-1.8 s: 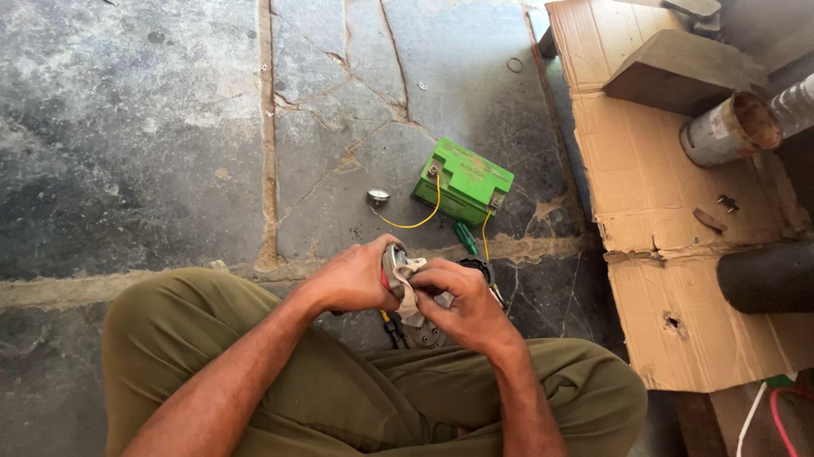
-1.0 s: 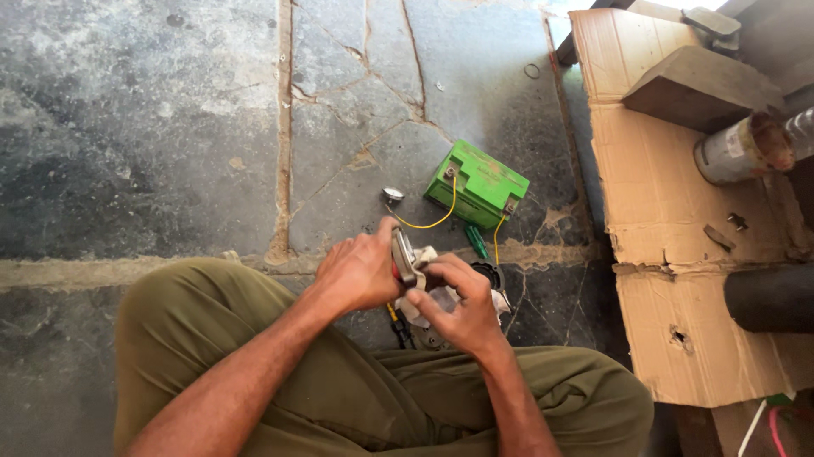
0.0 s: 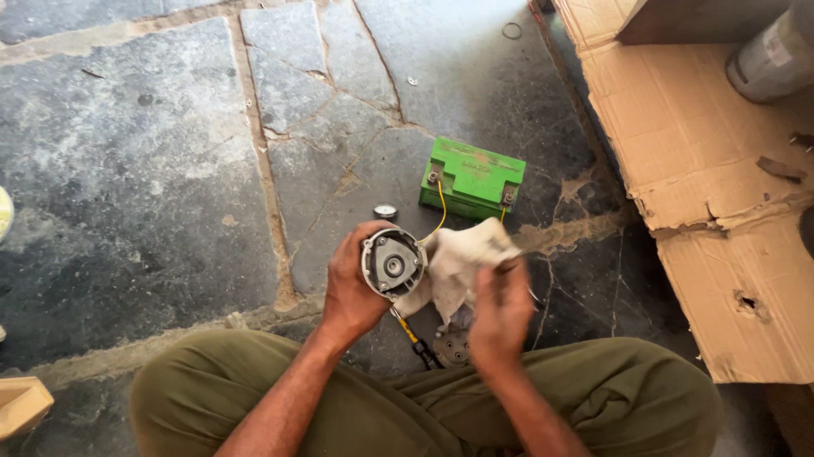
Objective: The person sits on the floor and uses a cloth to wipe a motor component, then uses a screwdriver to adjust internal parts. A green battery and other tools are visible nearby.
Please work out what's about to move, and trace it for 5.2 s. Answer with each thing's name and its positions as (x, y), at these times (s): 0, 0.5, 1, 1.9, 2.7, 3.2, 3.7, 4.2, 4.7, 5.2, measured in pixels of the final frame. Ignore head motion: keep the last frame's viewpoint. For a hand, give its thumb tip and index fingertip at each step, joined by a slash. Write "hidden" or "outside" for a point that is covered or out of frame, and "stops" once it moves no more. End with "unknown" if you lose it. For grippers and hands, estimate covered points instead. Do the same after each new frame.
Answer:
red motor with round metal housing: (393, 263) (436, 278) (415, 250) (369, 261) (361, 259) (367, 263) (372, 256) (372, 249) (356, 227) (359, 229)
stained white cloth: (463, 264) (469, 273) (449, 232) (409, 258) (427, 282) (441, 257) (446, 264) (447, 265) (646, 251) (569, 246)
left hand: (410, 264)/(389, 226) (443, 279)/(434, 251) (418, 259)/(407, 229) (387, 267)/(361, 228) (385, 264)/(357, 222) (401, 276)/(364, 222) (408, 273)/(367, 216) (407, 272)/(364, 217) (387, 258)/(352, 193) (385, 256)/(354, 203)
right hand: (484, 268)/(484, 249) (439, 265)/(448, 260) (393, 250)/(403, 234) (399, 293)/(398, 281) (386, 296)/(398, 246) (487, 245)/(486, 230) (479, 250)/(479, 230) (483, 247)/(477, 231) (698, 271)/(685, 235) (608, 233)/(627, 210)

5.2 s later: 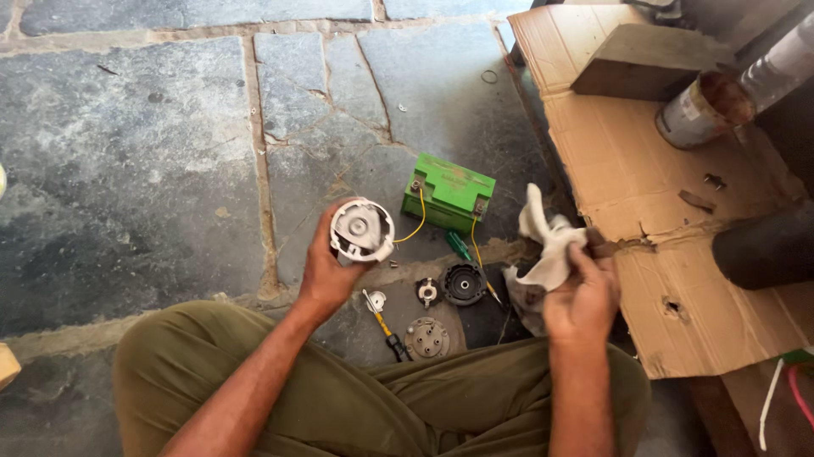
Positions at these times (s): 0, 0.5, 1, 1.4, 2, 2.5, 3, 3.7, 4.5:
red motor with round metal housing: (361, 230) (375, 248) (362, 231) (340, 225) (341, 234) (351, 236) (350, 267) (362, 273) (347, 247)
stained white cloth: (544, 258) (502, 273) (485, 291) (485, 291) (486, 289) (566, 279) (548, 293) stops
green-handled screwdriver: (460, 249) (460, 249) (460, 249) (460, 249) (460, 249) (460, 249) (453, 247) (492, 245) (470, 277)
left hand: (382, 256)/(358, 206) (383, 262)/(370, 211) (372, 250)/(348, 196) (368, 246)/(340, 205) (305, 211)/(334, 207) (332, 219)/(321, 215) (342, 228)/(354, 237) (360, 234)/(365, 254) (331, 219)/(335, 229)
right hand: (577, 245)/(593, 225) (432, 282)/(429, 272) (424, 346)/(419, 335) (377, 367)/(389, 332) (446, 299)/(440, 289) (619, 289)/(644, 276) (448, 258)/(465, 256) (482, 246)/(506, 242) (469, 276)/(473, 255)

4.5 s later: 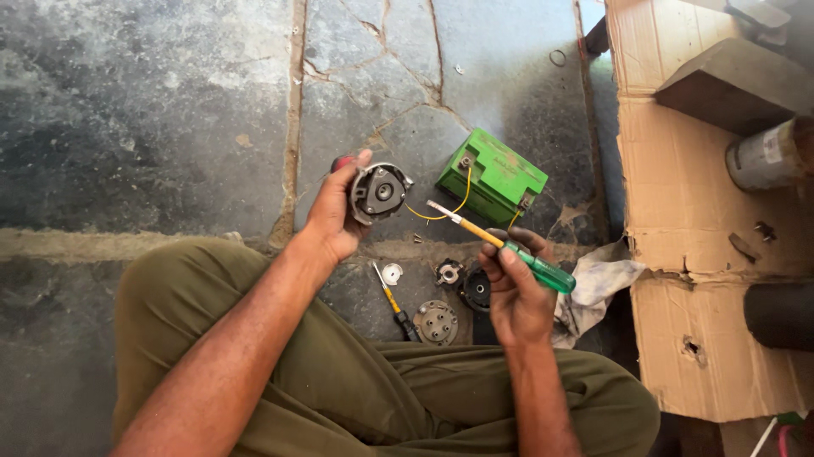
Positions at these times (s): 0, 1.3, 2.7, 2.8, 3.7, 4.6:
green-handled screwdriver: (515, 255) (439, 289) (457, 275) (458, 281) (450, 279) (448, 278)
left hand: (365, 157)/(367, 168) (379, 162)/(380, 181) (368, 165)/(379, 183) (370, 167)/(375, 183) (370, 157)/(377, 171) (370, 152)/(379, 172)
right hand: (509, 252)/(516, 230) (430, 271)/(434, 252) (432, 265)/(439, 247) (431, 264)/(436, 249) (425, 258)/(437, 241) (422, 253)/(431, 240)

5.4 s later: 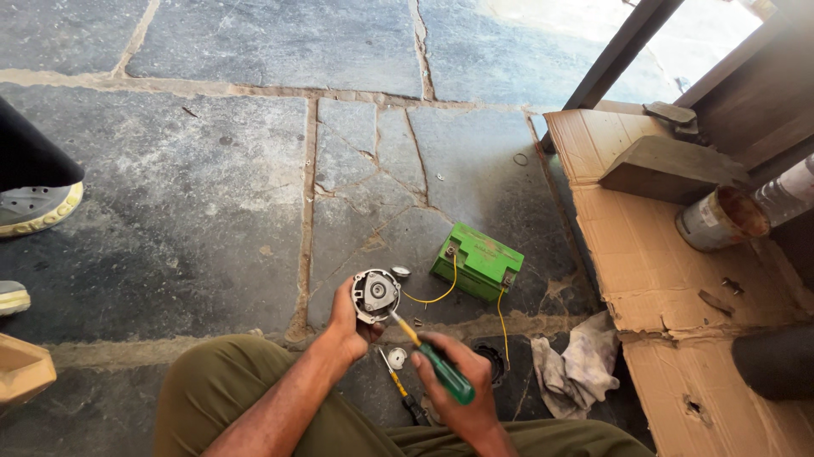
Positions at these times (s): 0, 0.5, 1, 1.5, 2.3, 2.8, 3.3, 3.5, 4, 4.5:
green-handled screwdriver: (436, 363) (447, 360) (441, 369) (442, 362) (433, 379) (435, 381) (433, 377) (435, 371) (449, 358) (445, 361)

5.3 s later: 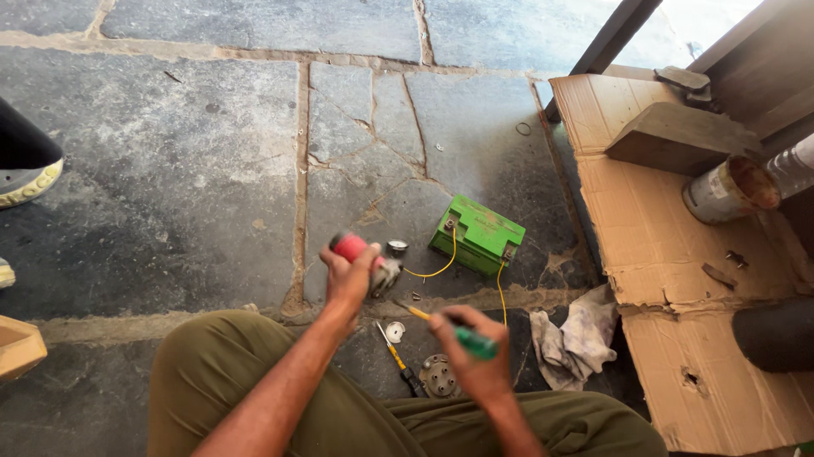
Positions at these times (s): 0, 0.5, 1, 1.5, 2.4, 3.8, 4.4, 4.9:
red motor with round metal housing: (366, 261) (347, 250) (348, 248) (359, 265) (358, 268) (427, 325) (419, 311) (399, 281)
stained white cloth: (574, 339) (574, 339) (574, 339) (574, 339) (574, 339) (517, 340) (472, 346) (441, 331)
green-handled screwdriver: (458, 334) (483, 322) (469, 325) (452, 330) (556, 313) (542, 319) (502, 312) (478, 295)
left hand: (377, 243)/(339, 245) (366, 265)/(330, 220) (368, 261)/(327, 218) (339, 237)/(343, 242) (336, 242)/(348, 244) (426, 291)/(445, 311) (417, 281)/(439, 305) (390, 253)/(414, 269)
right hand: (438, 314)/(440, 309) (465, 302)/(474, 294) (451, 311)/(459, 303) (432, 327)/(445, 298) (527, 298)/(534, 292) (532, 304)/(528, 324) (488, 309)/(478, 303) (466, 294)/(457, 281)

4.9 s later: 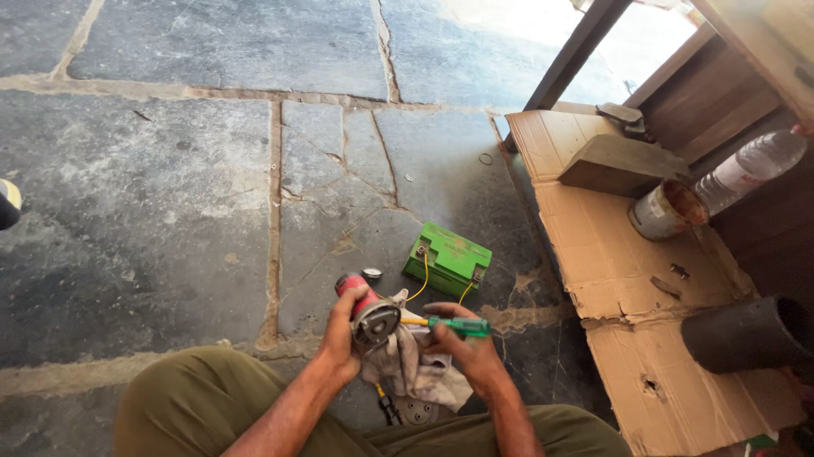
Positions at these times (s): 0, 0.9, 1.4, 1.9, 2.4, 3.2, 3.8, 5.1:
red motor with round metal housing: (371, 316) (334, 289) (330, 289) (321, 285) (348, 293) (338, 286) (333, 287) (353, 298)
stained white cloth: (415, 364) (371, 334) (369, 333) (364, 322) (461, 326) (532, 348) stops
green-handled screwdriver: (449, 325) (406, 322) (407, 332) (449, 319) (546, 315) (470, 307) (422, 337) (414, 375)
left hand: (362, 288)/(386, 303) (309, 268)/(342, 268) (307, 267)/(336, 268) (293, 266)/(317, 262) (325, 271)/(363, 273) (308, 266)/(347, 269) (306, 270)/(334, 271) (331, 277)/(363, 276)
right hand: (437, 324)/(428, 312) (413, 336)/(415, 332) (418, 331)/(400, 351) (437, 331)/(451, 318) (512, 313)/(512, 310) (471, 330)/(480, 302) (423, 344)/(440, 334) (386, 349)/(391, 328)

